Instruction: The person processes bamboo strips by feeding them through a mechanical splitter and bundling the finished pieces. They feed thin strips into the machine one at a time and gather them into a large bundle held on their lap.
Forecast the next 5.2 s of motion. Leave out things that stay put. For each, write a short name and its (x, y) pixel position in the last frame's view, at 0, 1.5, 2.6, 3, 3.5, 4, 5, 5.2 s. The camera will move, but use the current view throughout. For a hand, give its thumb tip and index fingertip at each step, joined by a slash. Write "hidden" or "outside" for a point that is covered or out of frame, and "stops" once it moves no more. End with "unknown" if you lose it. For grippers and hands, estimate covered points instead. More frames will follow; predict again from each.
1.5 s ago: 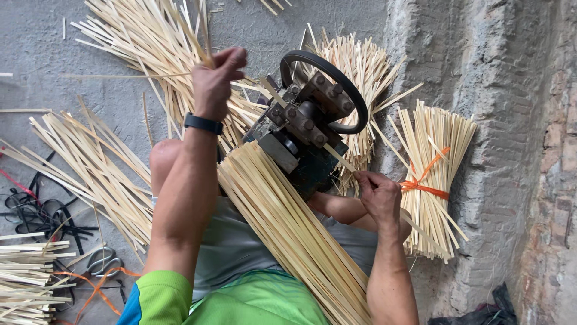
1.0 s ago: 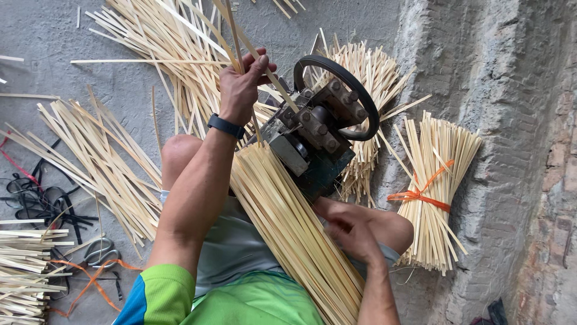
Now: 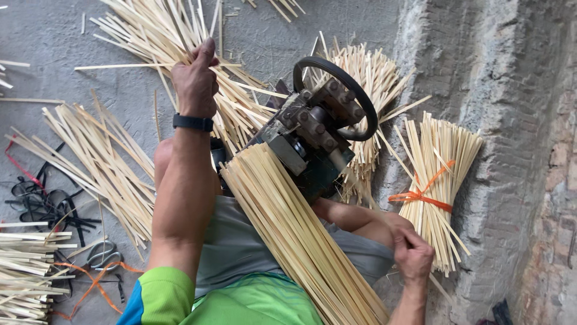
handful of split bamboo strips: (183, 41) (449, 85) (261, 60) (259, 60) (178, 34) (316, 112) (233, 51) (228, 63)
thin bamboo strip: (388, 226) (430, 139) (376, 177) (279, 57) (233, 53) (423, 139) (363, 176) (353, 162)
left hand: (204, 41)/(207, 41) (396, 180)/(403, 177) (293, 71)/(294, 73) (284, 61)/(289, 56) (211, 24)/(220, 19) (305, 183)/(313, 180) (248, 61)/(255, 69) (252, 62)/(258, 68)
right hand: (390, 233)/(390, 230) (424, 170)/(431, 136) (406, 201)/(412, 200) (345, 229)/(346, 224) (353, 234)/(354, 233) (333, 204)/(346, 179) (369, 185)/(370, 185) (358, 191)/(359, 199)

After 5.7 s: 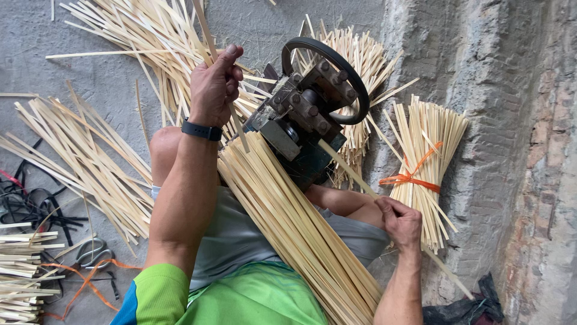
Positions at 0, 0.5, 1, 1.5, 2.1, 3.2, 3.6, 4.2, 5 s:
handful of split bamboo strips: (211, 50) (221, 43) (224, 44) (181, 42) (148, 36) (223, 39) (223, 41) (161, 37) (103, 155)
thin bamboo strip: (383, 203) (331, 143) (242, 42) hidden hidden hidden hidden hidden hidden
thin bamboo strip: hidden hidden hidden (347, 220) (360, 217) (356, 163) (271, 73) (267, 100) (257, 163)
thin yellowish bamboo strip: hidden hidden hidden hidden (370, 228) (374, 226) (375, 227) (374, 234) (369, 250)
left hand: (232, 48)/(240, 52) (261, 53)/(260, 53) (256, 52)/(257, 42) (198, 30)/(217, 28) (185, 30)/(176, 23) (258, 53)/(254, 49) (263, 54)/(254, 47) (188, 39)/(179, 20) (155, 204)/(174, 195)
right hand: (379, 202)/(378, 200) (352, 166)/(353, 165) (319, 222)/(317, 217) (345, 221)/(346, 218) (359, 220)/(361, 215) (362, 171)/(363, 172) (356, 178)/(356, 180) (347, 195)/(349, 192) (398, 100)/(407, 99)

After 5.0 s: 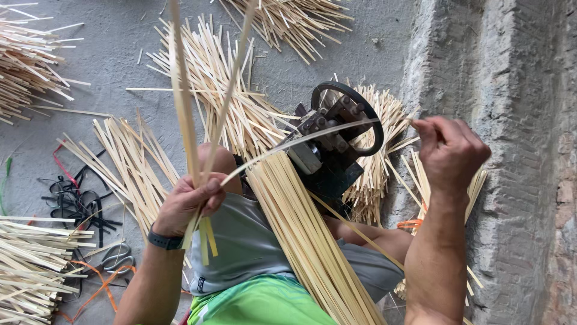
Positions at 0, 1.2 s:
handful of split bamboo strips: (188, 135) (240, 146)
thin bamboo strip: (302, 140) (320, 152)
left hand: (211, 180)/(225, 179) (247, 195)/(267, 186)
right hand: (414, 122)/(423, 126) (425, 142)/(458, 118)

